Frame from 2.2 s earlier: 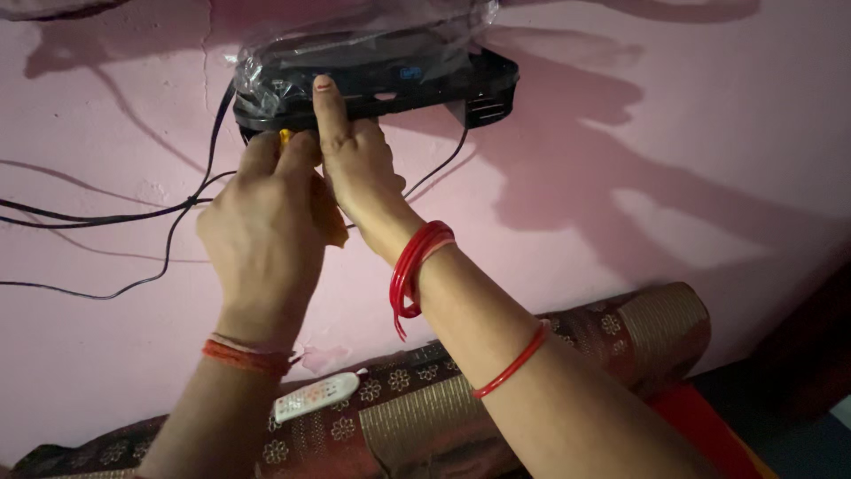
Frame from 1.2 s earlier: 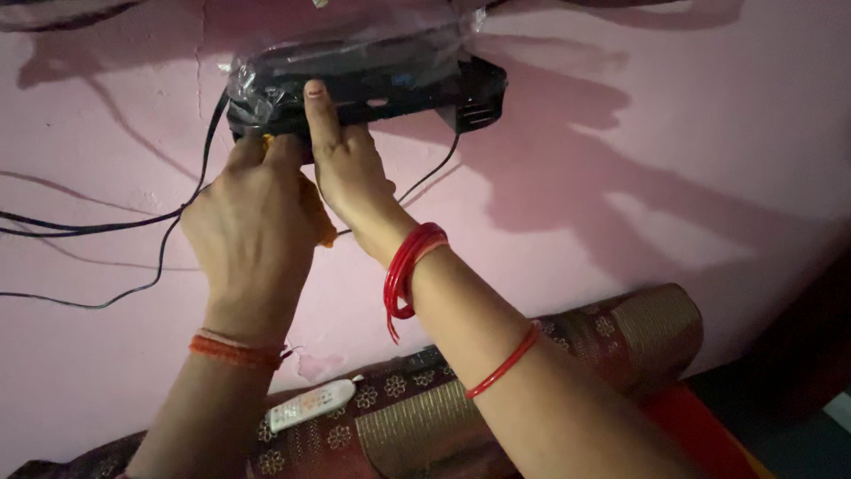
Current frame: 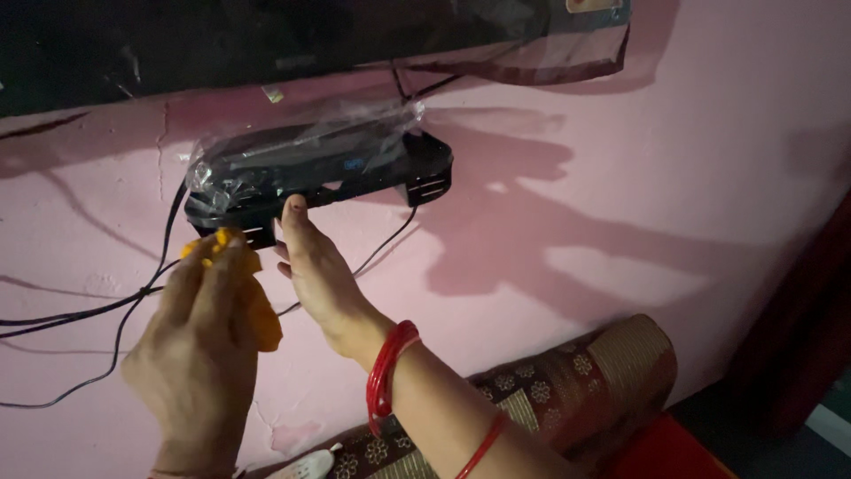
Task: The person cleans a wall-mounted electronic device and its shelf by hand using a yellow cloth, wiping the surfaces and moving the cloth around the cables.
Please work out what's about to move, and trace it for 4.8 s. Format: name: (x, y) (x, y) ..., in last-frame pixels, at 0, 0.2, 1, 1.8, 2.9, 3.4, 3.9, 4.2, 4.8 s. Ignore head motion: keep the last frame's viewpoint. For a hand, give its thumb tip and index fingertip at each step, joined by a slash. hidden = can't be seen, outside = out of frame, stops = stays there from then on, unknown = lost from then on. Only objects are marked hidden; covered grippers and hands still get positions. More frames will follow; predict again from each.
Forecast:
yellow cloth: (250, 293) (258, 271) (241, 282) (221, 291) (297, 242) (300, 256) (305, 283) (331, 268) (269, 280)
left hand: (243, 274)/(234, 243) (270, 279)/(267, 249) (237, 274)/(234, 261) (201, 289)/(204, 269) (257, 204)/(275, 190) (267, 213)/(289, 198) (269, 242)/(292, 227) (309, 232)/(302, 221) (303, 235)/(306, 213)
right hand: (299, 205)/(287, 209) (292, 210)/(261, 233) (293, 212)/(284, 213) (288, 213)/(286, 215) (334, 175)/(328, 185) (339, 180)/(343, 176) (343, 183)/(342, 182) (362, 202)/(336, 214) (361, 240)/(343, 194)

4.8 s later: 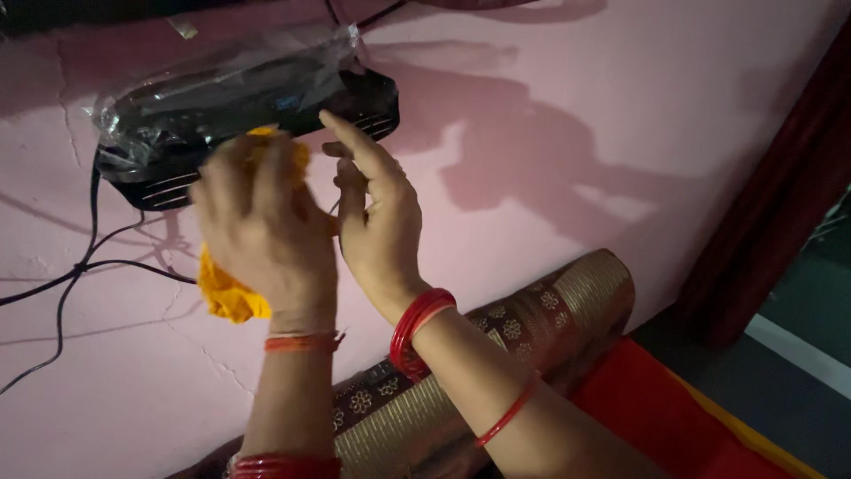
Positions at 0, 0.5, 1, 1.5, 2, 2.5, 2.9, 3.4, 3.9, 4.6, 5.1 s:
yellow cloth: (253, 226) (259, 208) (252, 210) (219, 231) (207, 236) (211, 231) (282, 209) (339, 195) (355, 186) (335, 177) (316, 202)
left hand: (286, 173)/(287, 146) (300, 161)/(306, 146) (288, 157)/(297, 143) (231, 176)/(250, 157) (219, 188)/(234, 162) (222, 189)/(237, 166) (344, 141)/(347, 130) (328, 199)/(329, 165) (370, 187)/(386, 158) (289, 129)/(314, 103) (282, 149)/(302, 145)
right hand: (351, 176)/(328, 122) (364, 193)/(319, 116) (341, 183)/(319, 118) (360, 204)/(320, 119) (353, 202)/(306, 116) (349, 209)/(312, 120) (359, 165)/(379, 97) (388, 143)/(420, 112) (401, 146)/(398, 132) (369, 148)/(419, 101) (376, 153)/(351, 86)

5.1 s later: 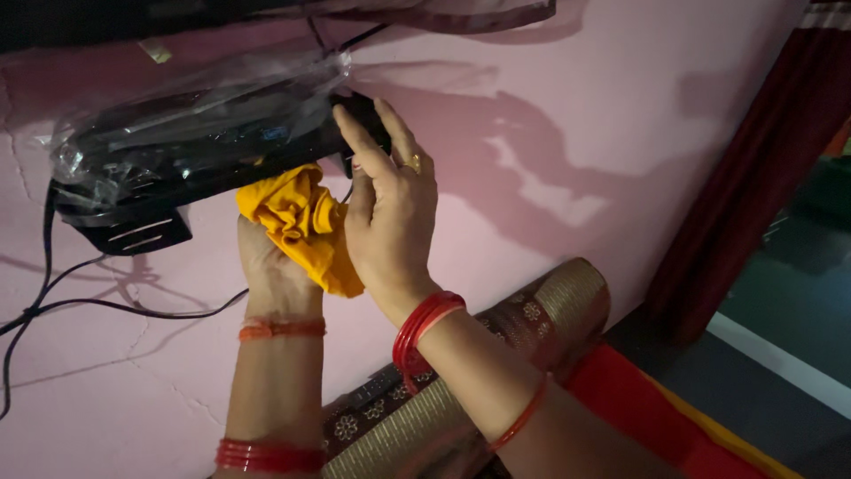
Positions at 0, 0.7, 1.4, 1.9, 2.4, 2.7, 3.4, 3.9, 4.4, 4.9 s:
yellow cloth: (300, 224) (315, 191) (334, 195) (338, 194) (343, 202) (341, 200) (332, 192) (325, 188) (332, 193) (331, 194)
left hand: (264, 170)/(285, 166) (262, 139)/(294, 111) (315, 176)/(319, 169) (315, 181)/(313, 160) (321, 180)/(317, 158) (314, 186)/(313, 161) (318, 177)/(317, 156) (320, 171)/(314, 154) (314, 180)/(317, 160) (312, 167)/(311, 156)
right hand: (364, 173)/(338, 107) (353, 186)/(338, 114) (355, 188)/(357, 117) (354, 198)/(351, 120) (370, 212)/(352, 163) (377, 218)/(346, 162) (371, 228)/(344, 164) (364, 223)/(339, 164) (370, 226)/(344, 165) (373, 224)/(349, 164)

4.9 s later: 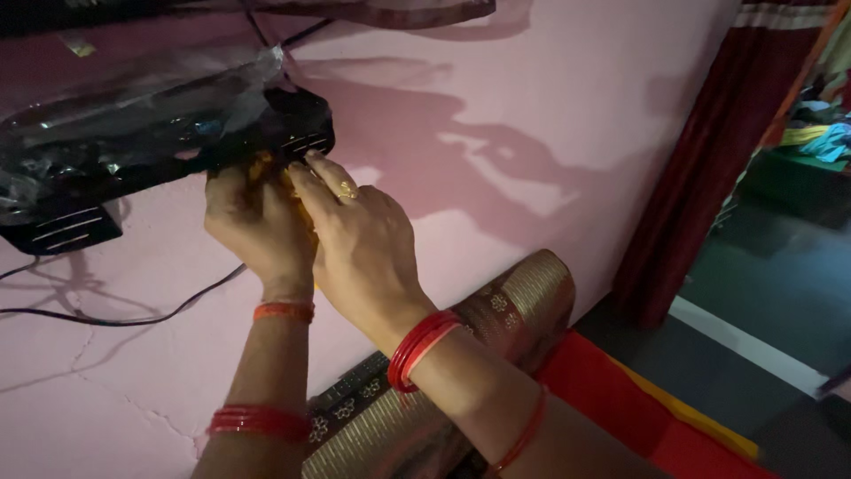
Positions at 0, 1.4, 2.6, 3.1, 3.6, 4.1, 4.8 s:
yellow cloth: (290, 197) (294, 173) (318, 188) (297, 180) (280, 183) (263, 185) (248, 181)
left hand: (267, 169)/(266, 158) (287, 167)/(291, 155) (290, 163)/(303, 158) (295, 165)/(300, 152) (271, 167)/(286, 166) (267, 187)/(264, 167) (261, 181)/(263, 164)
right hand: (334, 228)/(305, 166) (327, 224)/(322, 169) (338, 219)/(332, 172) (330, 218)/(322, 181) (330, 239)/(317, 186) (331, 245)/(308, 188) (334, 244)/(308, 179)

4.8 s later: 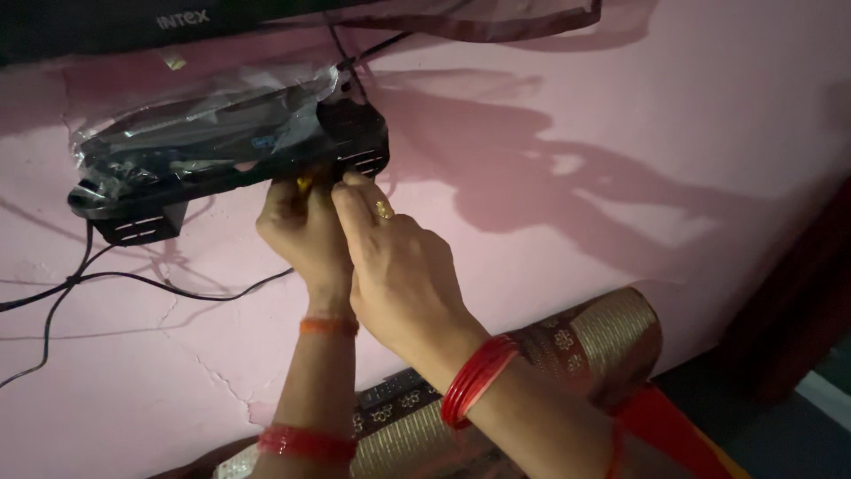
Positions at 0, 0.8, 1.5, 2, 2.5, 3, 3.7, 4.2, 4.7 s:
yellow cloth: (308, 184) (368, 212) (422, 199) (392, 207) (383, 208) (383, 214) (387, 204) (389, 180) (382, 183)
left hand: (320, 185)/(323, 169) (384, 209)/(371, 167) (411, 217)/(420, 173) (356, 210)/(347, 146) (364, 203)/(353, 142) (350, 205)/(346, 145) (358, 188)/(352, 134) (358, 168)/(385, 125) (355, 171)/(380, 131)
right hand: (365, 255)/(347, 192) (395, 213)/(391, 167) (438, 179)/(432, 157) (412, 150)/(396, 131) (399, 162)/(397, 128) (402, 148)/(394, 124) (411, 160)/(401, 133) (397, 126)/(389, 105) (401, 126)/(383, 111)

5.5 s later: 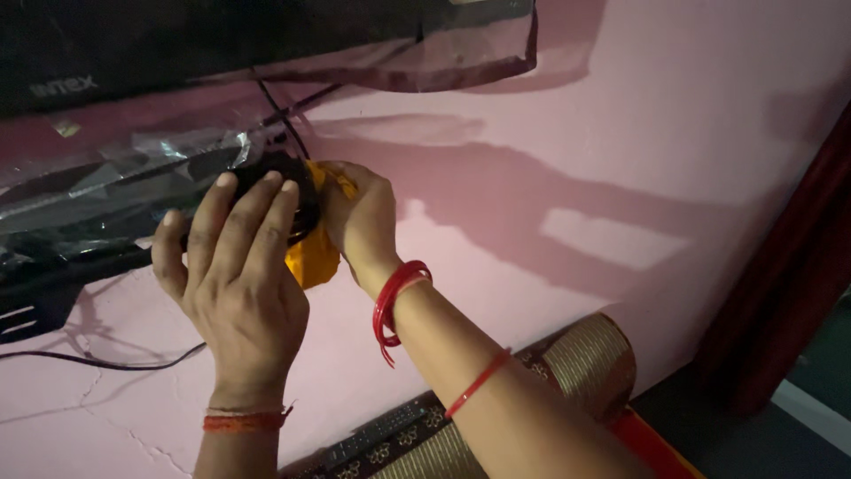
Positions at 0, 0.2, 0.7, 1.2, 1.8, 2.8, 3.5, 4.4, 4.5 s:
yellow cloth: (316, 233) (318, 224) (324, 234) (332, 248) (308, 269) (224, 323) (231, 260) (197, 300) (210, 289)
left hand: (262, 233)/(289, 187) (266, 229)/(292, 184) (268, 227)/(294, 194) (284, 228)/(289, 189) (233, 298)/(213, 242) (210, 287)/(219, 249) (214, 227)/(238, 204) (179, 259)/(202, 232) (181, 243)/(204, 221)
right hand: (328, 181)/(311, 167) (330, 177)/(311, 161) (331, 184)/(313, 171) (334, 203)/(325, 190) (331, 220)/(339, 203) (218, 265)/(206, 257) (173, 296)/(133, 234) (195, 308)/(124, 238) (196, 306)/(124, 236)

